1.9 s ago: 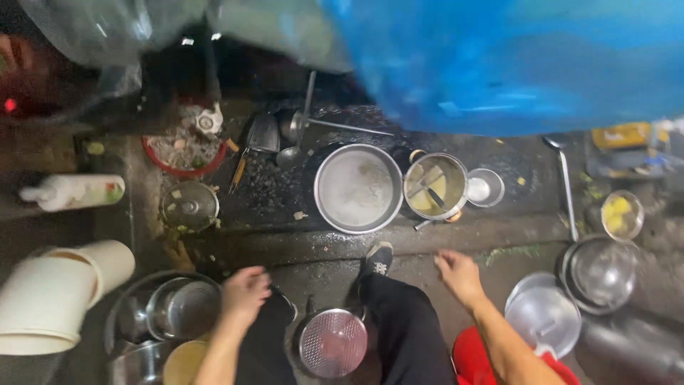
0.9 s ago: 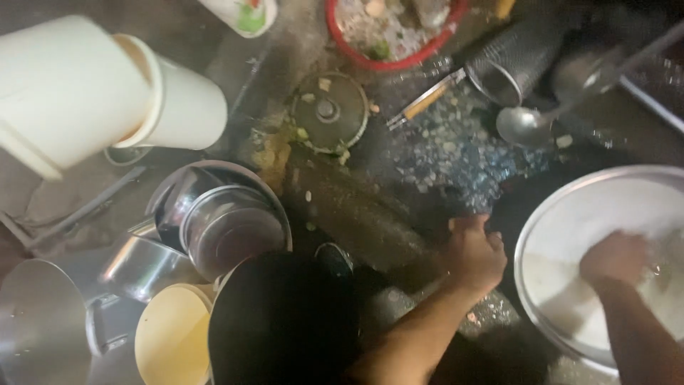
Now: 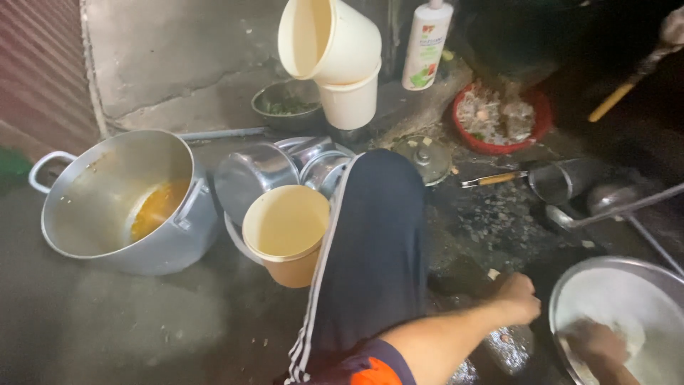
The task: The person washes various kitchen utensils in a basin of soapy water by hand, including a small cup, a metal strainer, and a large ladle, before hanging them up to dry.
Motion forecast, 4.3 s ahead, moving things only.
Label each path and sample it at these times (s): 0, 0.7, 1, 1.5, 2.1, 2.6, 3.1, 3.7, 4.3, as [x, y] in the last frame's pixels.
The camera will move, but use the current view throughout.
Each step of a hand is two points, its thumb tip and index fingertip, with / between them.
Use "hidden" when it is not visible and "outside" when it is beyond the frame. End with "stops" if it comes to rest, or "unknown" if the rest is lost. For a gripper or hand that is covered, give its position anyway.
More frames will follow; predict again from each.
black-handled metal serving spoon: outside outside outside outside outside outside outside [572, 303] [563, 327]
left hand: [527, 305]/[523, 311] [533, 336]/[535, 328] [524, 302]/[526, 297] [443, 296]/[449, 286] [493, 332]/[495, 325] [571, 360]/[564, 351] [590, 370]/[587, 364] [572, 321]/[568, 319] [575, 321]/[559, 313]
right hand: [554, 332]/[567, 335] [584, 364]/[596, 357] [554, 303]/[562, 297] [563, 316]/[571, 306] outside outside outside [604, 352]/[595, 344] [546, 344]/[554, 342]

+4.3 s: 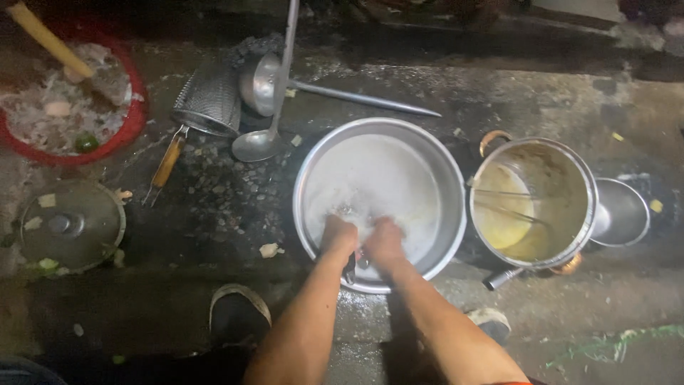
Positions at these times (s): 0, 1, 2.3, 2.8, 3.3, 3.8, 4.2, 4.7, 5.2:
black-handled metal serving spoon: [348, 248] [358, 256] [364, 227] [349, 259] [369, 233] [355, 200] [364, 209] [371, 205] [284, 159]
yellowish scrubbing sponge: hidden [360, 212] [408, 169] [357, 201] [391, 180] [383, 197] [380, 183] [394, 192] [382, 204]
left hand: [353, 230]/[344, 222] [361, 237]/[361, 235] [365, 236]/[363, 252] [369, 233]/[365, 245] [369, 223]/[365, 225] [358, 210]/[353, 206] [379, 214]/[375, 212] [383, 190]/[382, 223] [289, 181]/[286, 183]
right hand: [369, 236]/[375, 224] [363, 218]/[352, 206] [401, 174]/[405, 175] [364, 212]/[352, 200] [382, 186]/[385, 180] [376, 203]/[382, 191] [376, 185]/[379, 178] [383, 190]/[373, 188] [376, 211]/[385, 204]

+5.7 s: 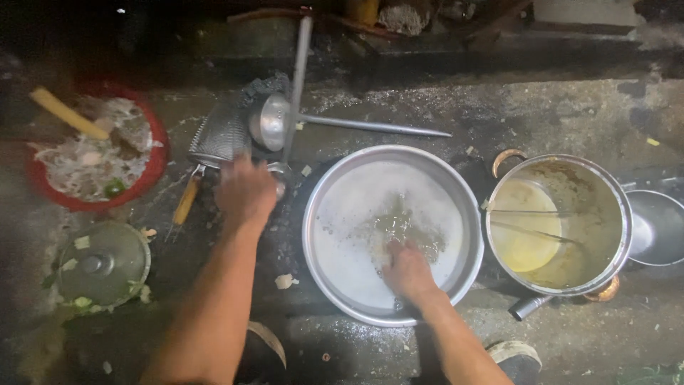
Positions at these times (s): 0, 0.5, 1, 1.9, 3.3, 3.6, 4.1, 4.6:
black-handled metal serving spoon: [271, 192] [271, 217] stops
large long-handled steel ladle: [333, 122] [322, 122] [304, 165] [435, 286] [416, 230] [440, 244] [437, 239] [431, 213]
yellowish scrubbing sponge: [391, 252] [383, 258] [401, 244] [375, 258] [386, 297] [410, 299] [405, 280] [410, 279]
smaller flat-handled metal ladle: [293, 118] [299, 170] stops
left hand: [259, 166]/[247, 164] [262, 125]/[242, 82] [217, 202]/[194, 156] [357, 301]/[374, 289] [391, 271]/[389, 252] [419, 303]/[413, 272] [441, 306]/[420, 293] [433, 305]/[408, 291]
right hand: [386, 269]/[390, 253] [384, 268]/[387, 259] [390, 256]/[400, 236] [359, 279]/[360, 272] [365, 311]/[387, 283] [387, 305]/[393, 297] [395, 296]/[392, 281] [400, 296]/[405, 280]

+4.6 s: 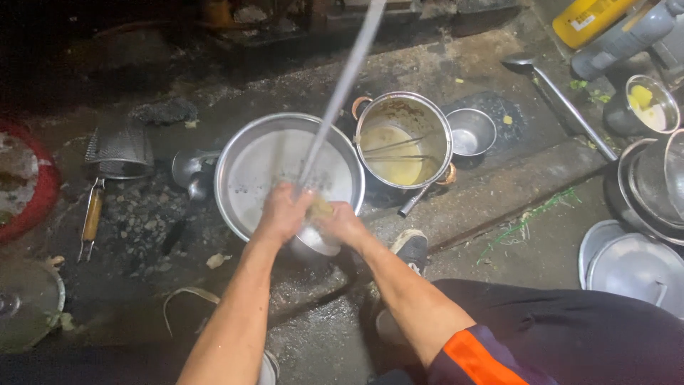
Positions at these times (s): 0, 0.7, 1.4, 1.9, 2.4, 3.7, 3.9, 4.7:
large long-handled steel ladle: [316, 150] [274, 144] [252, 148] [231, 147] [253, 149] [222, 153] [214, 158] [138, 161]
yellowish scrubbing sponge: [320, 210] [296, 209] [296, 206] [282, 234] [297, 244] [303, 186] [273, 206] [360, 168]
left hand: [324, 196]/[310, 203] [291, 173]/[293, 193] [285, 171]/[291, 197] [283, 165]/[282, 187] [293, 173]/[291, 197] [244, 164]/[243, 183] [243, 170]/[237, 191] [145, 190]/[129, 196]
right hand: [314, 223]/[318, 214] [285, 219]/[283, 212] [290, 200]/[289, 205] [279, 220]/[277, 220] [310, 243]/[299, 238] [284, 189]/[287, 174] [260, 212]/[265, 198] [352, 169]/[356, 164]

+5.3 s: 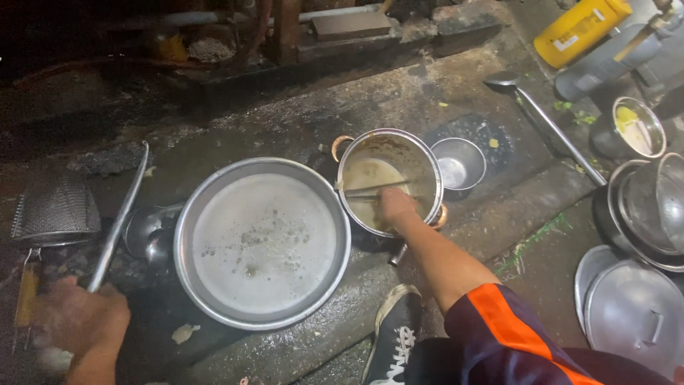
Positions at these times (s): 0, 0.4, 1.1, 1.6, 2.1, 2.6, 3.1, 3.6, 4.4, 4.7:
metal tongs: [369, 191] [388, 170] [270, 247] [272, 252] [283, 243] [267, 248] [291, 281] [269, 273] [275, 256] [293, 261]
yellowish scrubbing sponge: [383, 207] [397, 187] [291, 244] [292, 231] [309, 223] [310, 219] [311, 212] [287, 240] [292, 245] [297, 228]
left hand: [109, 288]/[79, 282] [188, 222]/[181, 215] [270, 274]/[267, 265] [274, 270]/[269, 270] [274, 267]/[273, 260] [270, 261]/[265, 256] [294, 281]/[300, 295] [276, 268]/[276, 290] [270, 260]/[279, 258] [283, 268]/[295, 267]
right hand: [381, 210]/[379, 204] [388, 191]/[390, 183] [287, 250]/[284, 235] [290, 249]/[291, 250] [304, 231]/[305, 240] [307, 215]/[302, 217] [315, 208]/[312, 206] [282, 236]/[283, 228] [281, 249]/[280, 236] [298, 234]/[299, 226]

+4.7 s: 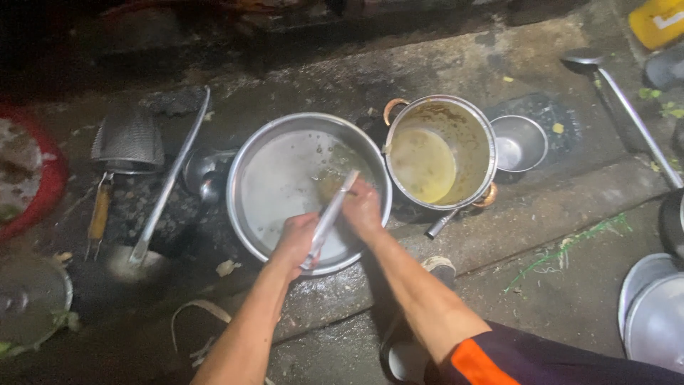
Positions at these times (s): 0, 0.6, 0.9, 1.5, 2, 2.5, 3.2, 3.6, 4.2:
metal tongs: [330, 217] [329, 220] [322, 216] [320, 204] [304, 213] [299, 213] [301, 232] [309, 233] [297, 231]
yellowish scrubbing sponge: [336, 188] [336, 188] [351, 184] [334, 200] [313, 195] [329, 191] [313, 196] [335, 184] [323, 189]
left hand: [319, 223]/[330, 224] [322, 223]/[325, 225] [316, 216]/[321, 217] [315, 210]/[318, 218] [308, 225]/[313, 242] [303, 220]/[305, 238] [297, 203]/[309, 215] [311, 214]/[327, 236] [299, 205]/[313, 232]
right hand: [336, 194]/[337, 187] [336, 193]/[342, 191] [351, 183]/[351, 184] [336, 181]/[337, 184] [310, 194]/[314, 191] [334, 184]/[333, 185] [312, 195]/[310, 200] [333, 183]/[332, 185] [317, 185]/[321, 184]

